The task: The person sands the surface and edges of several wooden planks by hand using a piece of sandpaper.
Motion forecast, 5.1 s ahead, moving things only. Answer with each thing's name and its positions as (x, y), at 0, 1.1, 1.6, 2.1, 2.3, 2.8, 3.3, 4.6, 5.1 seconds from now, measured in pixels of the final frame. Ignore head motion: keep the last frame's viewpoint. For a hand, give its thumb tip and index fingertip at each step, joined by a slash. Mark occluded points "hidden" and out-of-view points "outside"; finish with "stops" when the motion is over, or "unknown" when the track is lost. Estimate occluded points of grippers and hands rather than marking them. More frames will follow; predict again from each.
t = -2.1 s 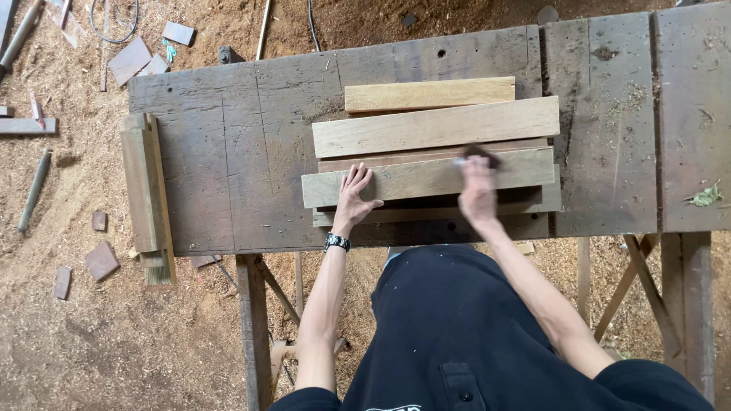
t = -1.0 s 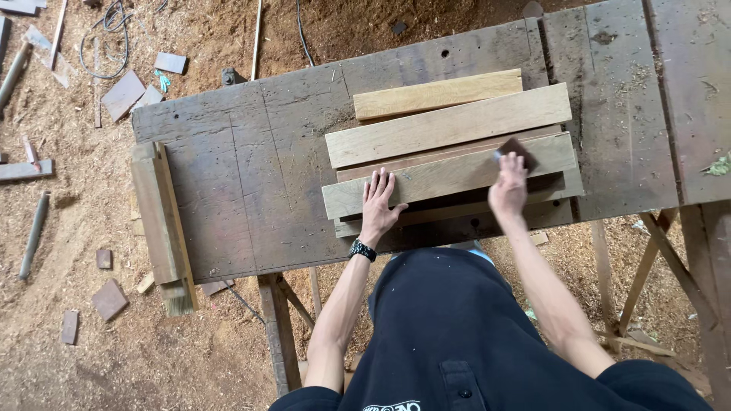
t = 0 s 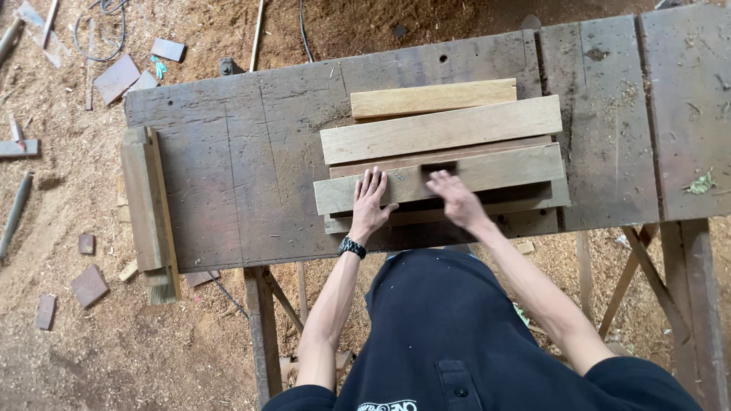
dark brown square of sandpaper: (439, 175) (434, 182) (411, 186) (403, 186) (384, 196) (354, 198) (364, 194) (393, 187) (395, 189)
left hand: (397, 205)/(383, 171) (436, 202)/(447, 178) (416, 199)/(421, 181) (404, 202)/(410, 184) (390, 210)/(397, 188) (358, 220)/(368, 194) (365, 214)/(374, 189) (410, 206)/(401, 191) (402, 207)/(402, 192)
right hand: (451, 189)/(433, 181) (481, 181)/(474, 165) (484, 176)/(477, 161) stops

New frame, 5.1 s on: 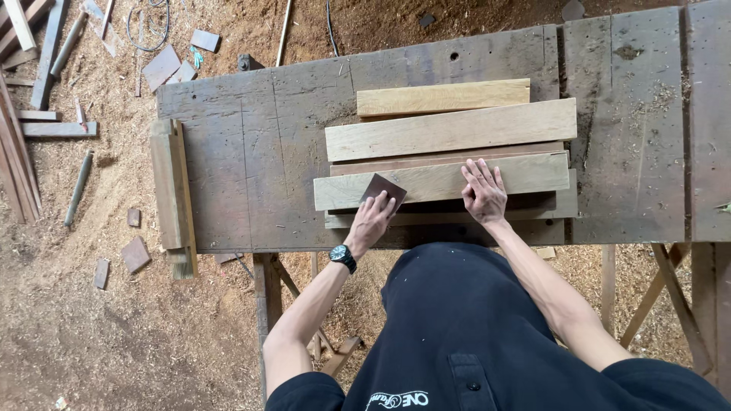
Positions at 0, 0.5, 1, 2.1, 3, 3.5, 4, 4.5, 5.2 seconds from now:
dark brown square of sandpaper: (384, 194) (364, 197) (382, 199) (394, 200) (334, 200) (332, 199) (325, 205) (309, 206) (312, 206)
left hand: (389, 212)/(390, 197) (381, 207)/(379, 189) (383, 213)/(390, 195) (403, 210)/(401, 193) (352, 204)/(345, 190) (348, 207)/(346, 190) (339, 214)/(334, 197) (322, 212)/(315, 196) (327, 202)/(315, 195)

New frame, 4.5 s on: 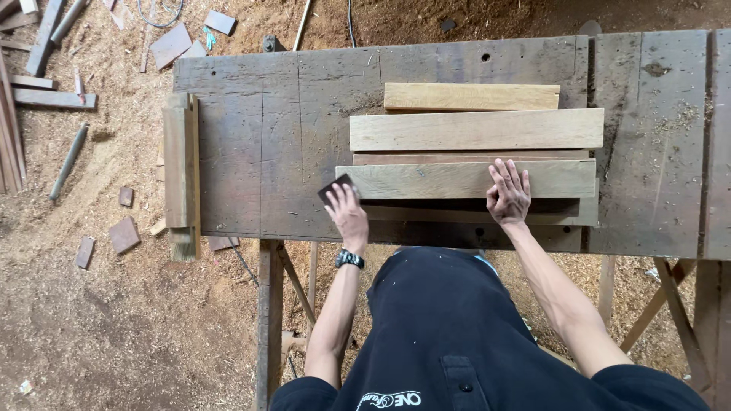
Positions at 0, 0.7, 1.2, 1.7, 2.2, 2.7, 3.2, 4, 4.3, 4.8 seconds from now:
dark brown square of sandpaper: (337, 192) (339, 193) (333, 192) (336, 188) (334, 190) (334, 185) (386, 184) (384, 190) (425, 190) (422, 186)
left hand: (350, 199)/(343, 183) (356, 190)/(343, 182) (345, 185)/(332, 179) (352, 178)/(338, 171) (354, 181)/(341, 172) (355, 183)/(344, 171) (401, 195)/(404, 176) (406, 203)/(407, 185) (439, 208)/(445, 190) (439, 203)/(442, 184)

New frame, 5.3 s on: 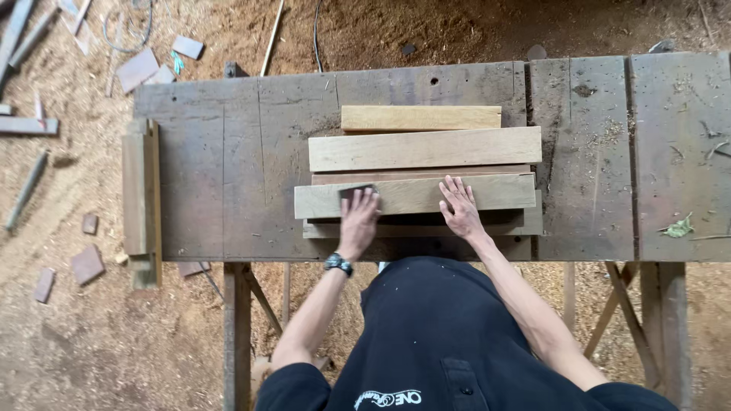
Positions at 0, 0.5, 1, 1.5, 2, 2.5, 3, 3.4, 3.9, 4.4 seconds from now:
dark brown square of sandpaper: (358, 199) (363, 198) (384, 201) (406, 209) (374, 216) (309, 206) (396, 207) (352, 199) (357, 201) (415, 199)
left hand: (379, 211)/(380, 193) (383, 211)/(383, 193) (396, 212)/(401, 198) (415, 227)/(417, 210) (388, 234)/(391, 217) (329, 220)/(327, 204) (408, 222)/(410, 204) (378, 208)/(372, 191) (384, 208)/(378, 191) (424, 215)/(429, 196)

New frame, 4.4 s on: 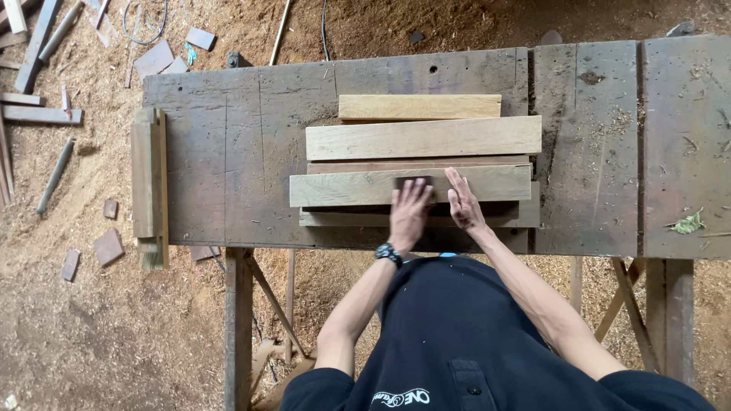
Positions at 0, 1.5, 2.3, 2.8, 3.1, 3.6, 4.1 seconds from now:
dark brown square of sandpaper: (413, 188) (421, 192) (486, 179) (500, 178) (419, 189) (438, 198) (446, 194)
left hand: (423, 205)/(427, 184) (397, 213)/(403, 195) (389, 213)/(391, 193) (388, 213)/(392, 192) (395, 223)/(399, 193) (393, 224)/(402, 195) (391, 212)/(393, 186)
right hand: (451, 189)/(449, 168) (416, 214)/(418, 192) (472, 190)/(472, 171) (483, 185)/(483, 168) (419, 204)/(412, 187) (434, 210)/(432, 191) (442, 209)/(436, 190)

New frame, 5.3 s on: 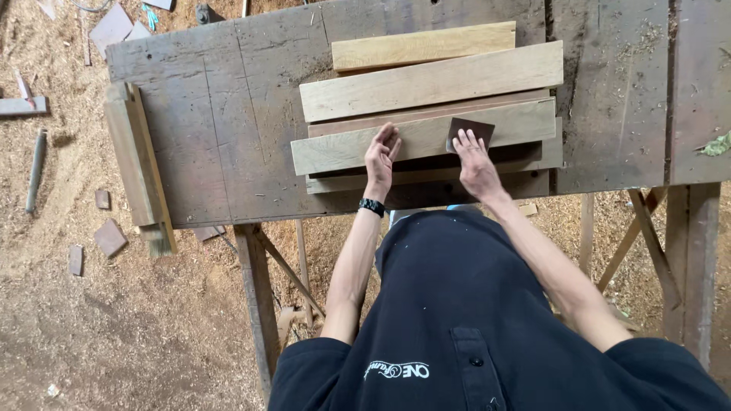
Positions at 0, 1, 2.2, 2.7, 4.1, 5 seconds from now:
dark brown square of sandpaper: (469, 136) (496, 115) (481, 112) (548, 105) (481, 119) (533, 122)
left hand: (386, 148)/(389, 124) (405, 167)/(413, 152) (403, 177)/(416, 147) (406, 177)/(418, 144) (411, 166)/(421, 142) (420, 175)/(433, 143)
right hand: (476, 153)/(463, 139) (481, 129)/(477, 112) (471, 126)/(462, 117) (533, 121)/(525, 105) (480, 135)/(469, 125) (517, 131)/(509, 121)

